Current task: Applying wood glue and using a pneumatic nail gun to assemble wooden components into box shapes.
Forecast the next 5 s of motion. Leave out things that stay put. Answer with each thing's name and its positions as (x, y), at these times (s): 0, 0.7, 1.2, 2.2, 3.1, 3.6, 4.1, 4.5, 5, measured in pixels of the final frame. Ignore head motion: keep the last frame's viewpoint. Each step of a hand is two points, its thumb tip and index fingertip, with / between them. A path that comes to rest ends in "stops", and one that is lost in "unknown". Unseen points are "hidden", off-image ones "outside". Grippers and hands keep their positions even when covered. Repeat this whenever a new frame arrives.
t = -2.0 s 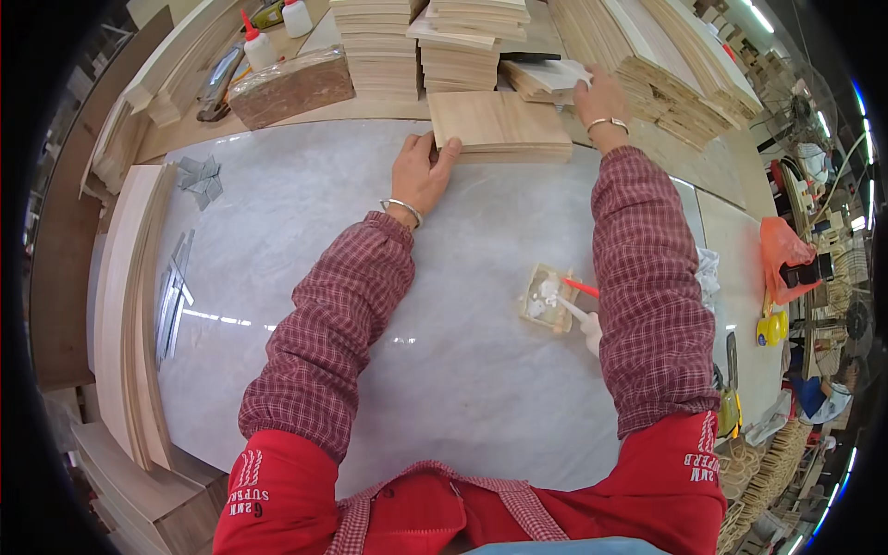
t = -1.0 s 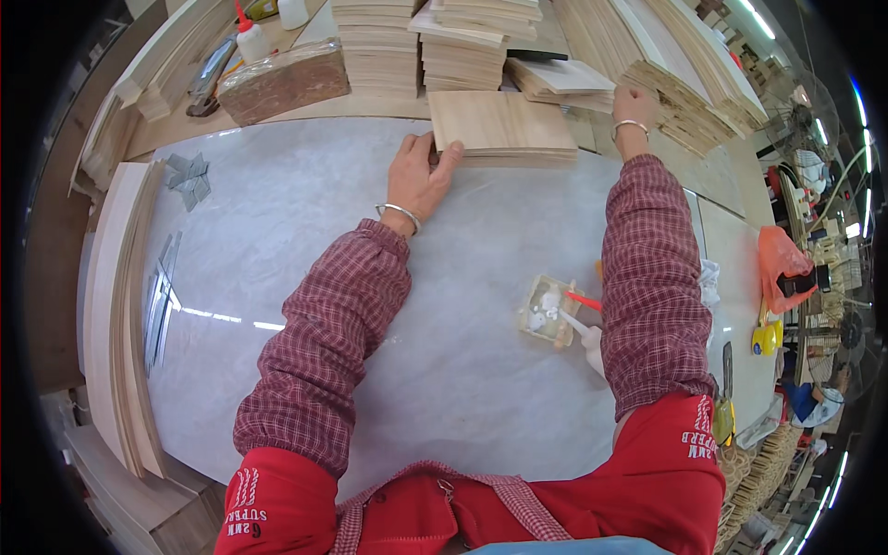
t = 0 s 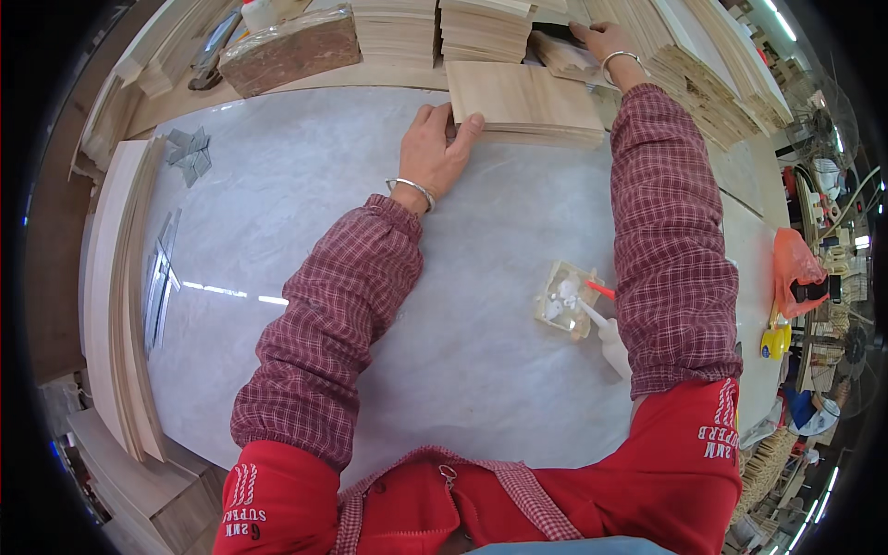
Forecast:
stack of light wooden boards: (526, 100) (526, 100) (526, 100) (526, 100) (526, 100) (527, 117) (531, 116) stops
black smartphone: (555, 31) (564, 32) (600, 44) (572, 41) stops
right hand: (567, 20)/(589, 31) (596, 21)/(595, 28) (649, 70)/(648, 69) (601, 53)/(599, 59) (599, 130)/(586, 131) (591, 168)/(588, 162) (596, 164)/(596, 166) stops

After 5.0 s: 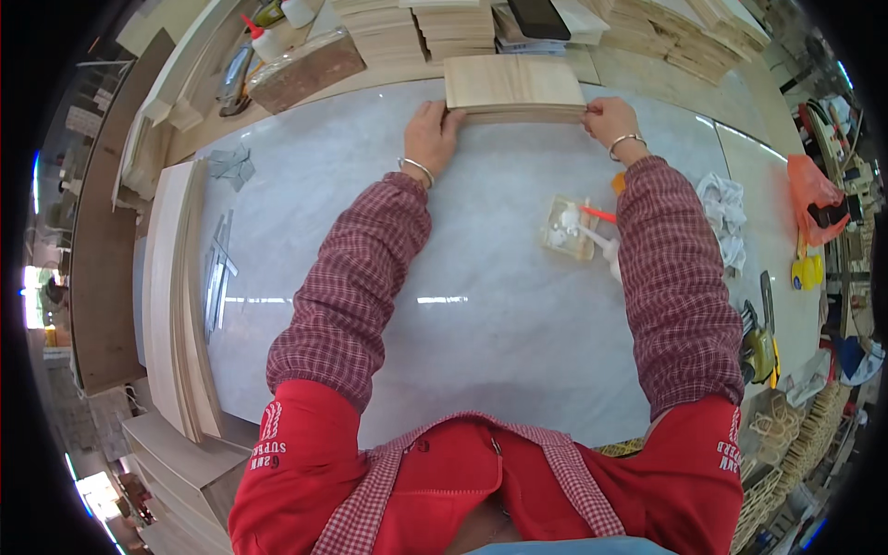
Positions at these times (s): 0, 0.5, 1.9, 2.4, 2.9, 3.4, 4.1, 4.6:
stack of light wooden boards: (515, 85) (514, 87) (520, 89) (523, 90) (448, 374) (456, 368) (448, 358) (444, 363)
left hand: (460, 115)/(452, 112) (456, 115)/(449, 112) (464, 110)/(454, 99) (437, 127)/(422, 120) (376, 397)/(358, 373) (414, 391)/(390, 350) (410, 383)/(382, 347) (408, 385)/(386, 350)
right hand: (586, 118)/(588, 119) (588, 118)/(587, 120) (587, 115)/(591, 122) (611, 114)/(611, 107) (522, 382)/(526, 326) (510, 384)/(532, 335) (514, 373)/(522, 325) (687, 224)/(689, 206)

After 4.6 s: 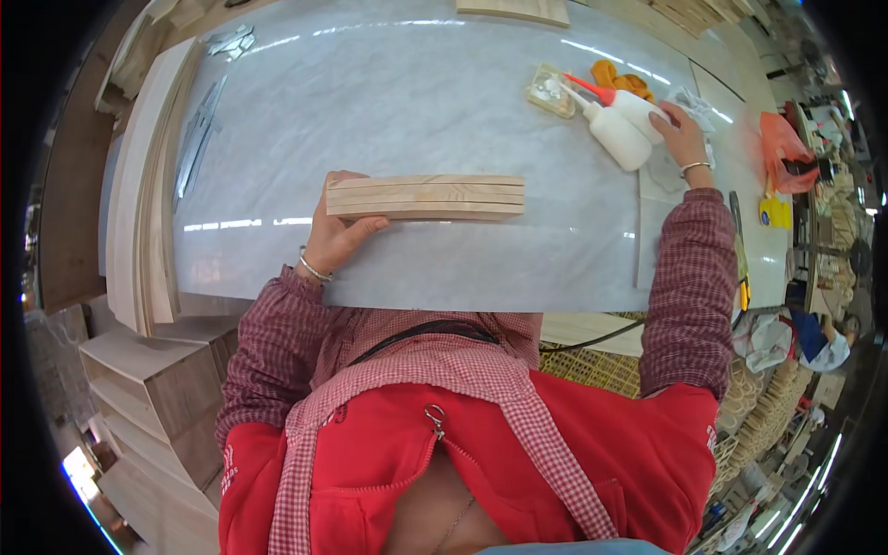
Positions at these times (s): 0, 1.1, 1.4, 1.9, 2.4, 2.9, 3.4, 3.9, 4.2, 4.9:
stack of light wooden boards: (426, 197) (436, 185) (439, 182) (434, 192) stops
glue bottle with white nozzle: (619, 137) (662, 138) (590, 139) (462, 168) (434, 163) (446, 163) (451, 162) (448, 161) (473, 162) (459, 165)
left hand: (386, 223)/(366, 183) (397, 217)/(371, 181) (405, 214)/(378, 178) stops
right hand: (658, 114)/(660, 103) (687, 149)/(684, 123) (651, 128)/(622, 105) (500, 128)/(501, 109) (465, 134)/(479, 98) (477, 134)/(490, 95) (483, 130)/(490, 100) (479, 128)/(487, 99) (506, 128)/(515, 102) (489, 131)/(499, 103)

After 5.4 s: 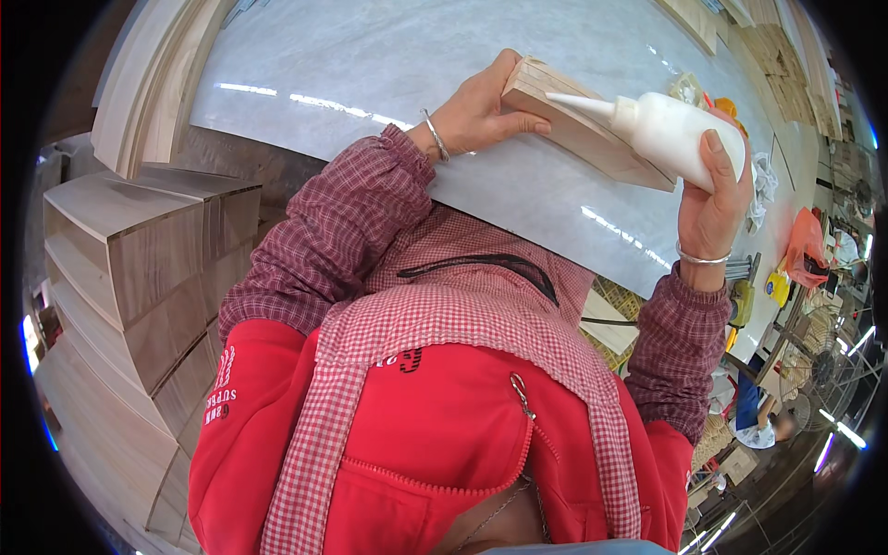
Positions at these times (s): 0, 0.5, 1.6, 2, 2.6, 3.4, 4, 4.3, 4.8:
glue bottle with white nozzle: (681, 137) (677, 114) (685, 133) (699, 162) (682, 144) (736, 245) (677, 121) (680, 131) (725, 208)
right hand: (709, 136)/(714, 112) (702, 113)/(713, 81) (716, 133)/(716, 103) (730, 157)/(728, 137) (713, 137)/(712, 119) (759, 248)/(758, 231) (715, 118)/(707, 101) (712, 126)/(709, 108) (750, 206)/(751, 190)

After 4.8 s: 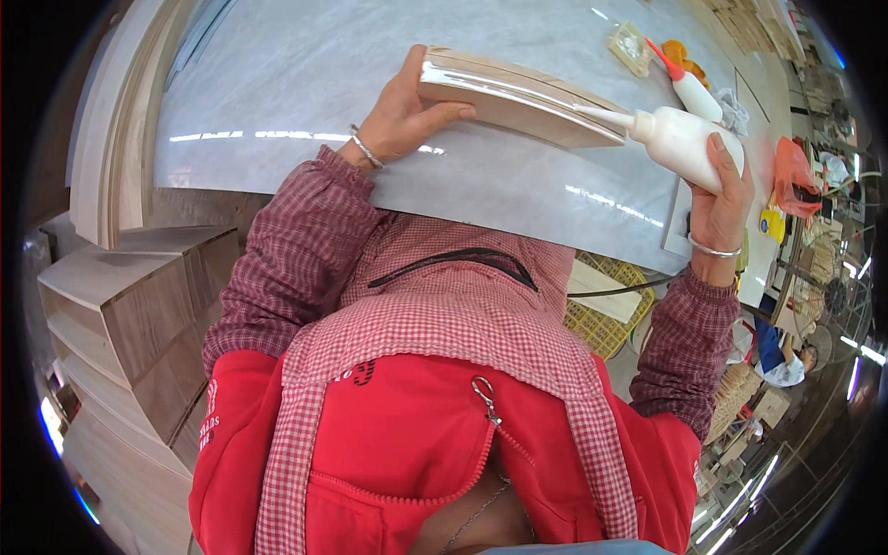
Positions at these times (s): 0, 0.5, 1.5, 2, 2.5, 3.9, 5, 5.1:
stack of light wooden boards: (524, 99) (527, 96) (522, 98) (522, 97) (525, 98) (520, 64) outside outside
glue bottle with white nozzle: (690, 148) (705, 156) (677, 130) (710, 163) (603, 54) hidden (702, 216) (701, 222)
left hand: (472, 115)/(451, 68) (473, 115)/(452, 67) (472, 116)/(450, 67) (470, 116)/(450, 67) (481, 119)/(461, 67) (464, 72)/(449, 35) outside outside
right hand: (716, 140)/(714, 124) (732, 151)/(719, 135) (704, 123)/(699, 109) (736, 157)/(722, 143) (633, 31)/(620, 24) unknown

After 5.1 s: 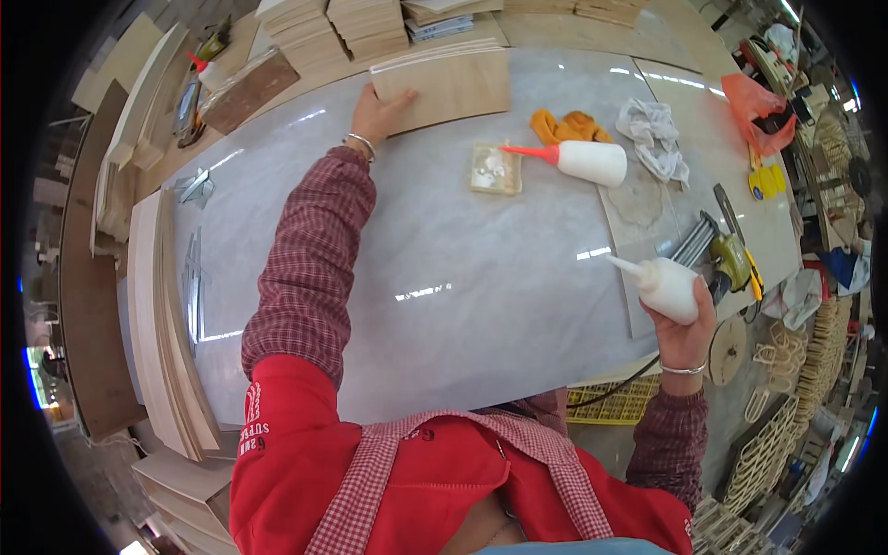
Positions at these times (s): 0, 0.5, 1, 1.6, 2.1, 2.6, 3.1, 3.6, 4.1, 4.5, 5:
glue bottle with white nozzle: (670, 289) (674, 297) (691, 301) (618, 301) (575, 333) (578, 347) (565, 345) (573, 357) (575, 375) stops
orange cloth: (570, 128) (570, 128) (575, 126) (644, 248) (535, 220) (486, 269) (524, 295) (509, 300) (503, 356) (490, 354) (492, 357)
left hand: (414, 95)/(390, 91) (410, 93)/(387, 79) (533, 121)/(549, 113) (630, 269)/(634, 228) (502, 183)/(513, 179) (441, 226)/(445, 212) (533, 295)/(522, 262) (509, 285)/(504, 269) (499, 357)/(497, 336) (487, 349)/(490, 330) (488, 352)/(495, 334)
right hand: (700, 281)/(677, 267) (705, 291)/(680, 275) (720, 298)/(696, 280) (654, 294)/(618, 279) (604, 329)/(557, 326) (609, 343)/(560, 338) (597, 344)/(560, 338) (596, 372)/(596, 338) (602, 372)/(593, 353) stops

